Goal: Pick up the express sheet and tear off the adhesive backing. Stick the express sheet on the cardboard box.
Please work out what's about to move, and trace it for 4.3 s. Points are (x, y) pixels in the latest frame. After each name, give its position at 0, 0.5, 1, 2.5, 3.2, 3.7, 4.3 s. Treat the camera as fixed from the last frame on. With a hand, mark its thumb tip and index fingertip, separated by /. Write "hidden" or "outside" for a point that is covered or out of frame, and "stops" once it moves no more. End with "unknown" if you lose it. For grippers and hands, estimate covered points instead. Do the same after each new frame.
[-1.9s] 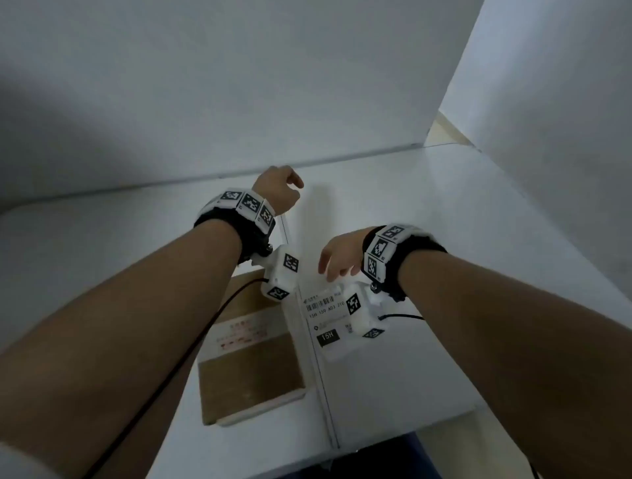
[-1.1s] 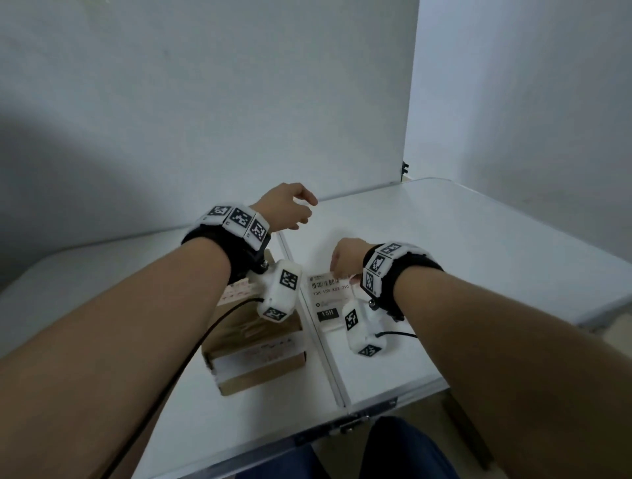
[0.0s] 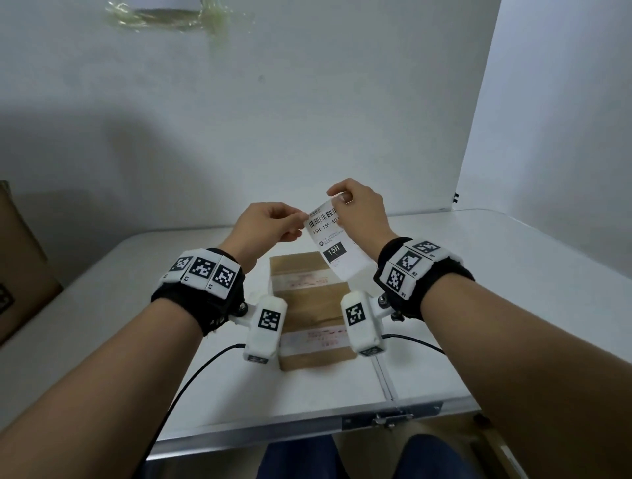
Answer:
white printed express label: (338, 240) (317, 234) (307, 237) (309, 246) (312, 267) (308, 258) (306, 256)
left hand: (305, 214)/(305, 218) (292, 222)/(296, 226) (297, 234)/(304, 231) (291, 233)/(297, 236) (308, 228)/(303, 236) (296, 227)/(295, 230) (293, 206)/(289, 228)
right hand: (342, 197)/(328, 193) (323, 203)/(322, 188) (308, 225)/(302, 221) (313, 225)/(316, 231) (303, 212)/(304, 232) (309, 216)/(311, 227) (306, 218)/(303, 227)

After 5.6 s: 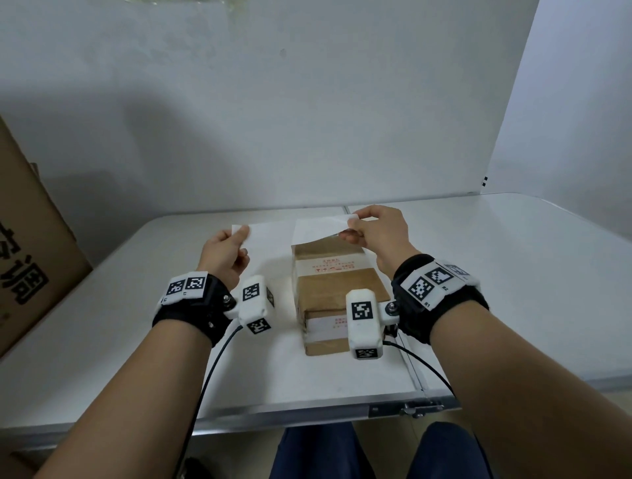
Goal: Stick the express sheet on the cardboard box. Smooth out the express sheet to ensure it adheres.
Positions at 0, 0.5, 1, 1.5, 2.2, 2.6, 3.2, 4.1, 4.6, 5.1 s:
white printed express label: (324, 228) (331, 219) (336, 210) (335, 205) (339, 236) (335, 254) (336, 256) (337, 258) stops
white backing paper: (263, 235) (241, 254) hidden hidden hidden (240, 258) stops
left hand: (247, 228)/(239, 236) (221, 257)/(222, 249) (334, 232)/(327, 202) (322, 203)/(317, 204) (325, 241)/(319, 244) (318, 250)/(316, 258) (321, 253)/(314, 259) (316, 261)/(318, 259) (319, 270)/(325, 257) (317, 273)/(325, 259)
right hand: (350, 225)/(350, 220) (363, 216)/(363, 213) (362, 211)/(365, 205) (370, 180)/(363, 195) (360, 235)/(366, 225) (356, 247)/(345, 241) (355, 251)/(344, 244) (357, 254)/(346, 254) (352, 260)/(339, 257) (349, 256)/(330, 256)

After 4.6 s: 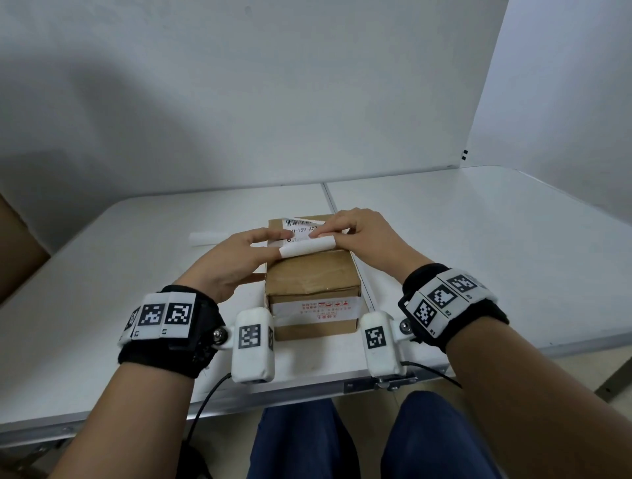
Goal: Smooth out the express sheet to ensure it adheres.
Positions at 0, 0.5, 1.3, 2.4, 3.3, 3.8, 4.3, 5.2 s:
white printed express label: (304, 237) (304, 236) (307, 236) (304, 234) (300, 240) (303, 236) (308, 217) (306, 223)
small brown cardboard box: (311, 278) (311, 278) (311, 278) (297, 278) (300, 279) (300, 277) (308, 253) (309, 257)
left hand: (289, 248)/(296, 234) (288, 251)/(296, 236) (287, 250)/(297, 234) (281, 237)/(287, 225) (283, 236)/(289, 227) (283, 237)/(290, 229) (287, 219)/(296, 212) (313, 277)/(293, 219)
right hand: (324, 236)/(311, 234) (321, 232)/(302, 233) (328, 221)/(317, 220) (318, 235)/(310, 222) (298, 213)/(287, 220) (312, 214)/(306, 208) (330, 208)/(323, 209) (330, 208)/(317, 228)

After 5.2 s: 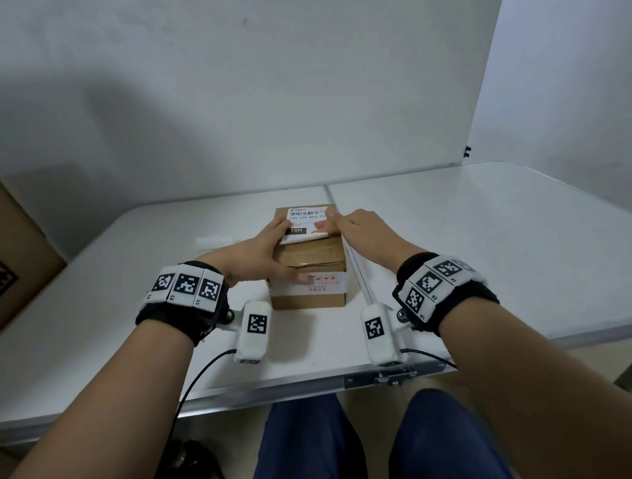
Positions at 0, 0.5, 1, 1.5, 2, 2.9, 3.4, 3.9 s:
left hand: (312, 276)/(293, 220) (321, 264)/(308, 218) (318, 263)/(303, 222) (315, 266)/(290, 215) (305, 257)/(286, 217) (309, 266)/(287, 220) (313, 270)/(292, 224) (308, 267)/(285, 219)
right hand: (327, 208)/(316, 228) (319, 226)/(329, 246) (318, 232)/(340, 255) (303, 228)/(308, 212) (282, 249)/(288, 225) (304, 245)/(300, 235) (307, 243)/(312, 248) (298, 240)/(316, 255)

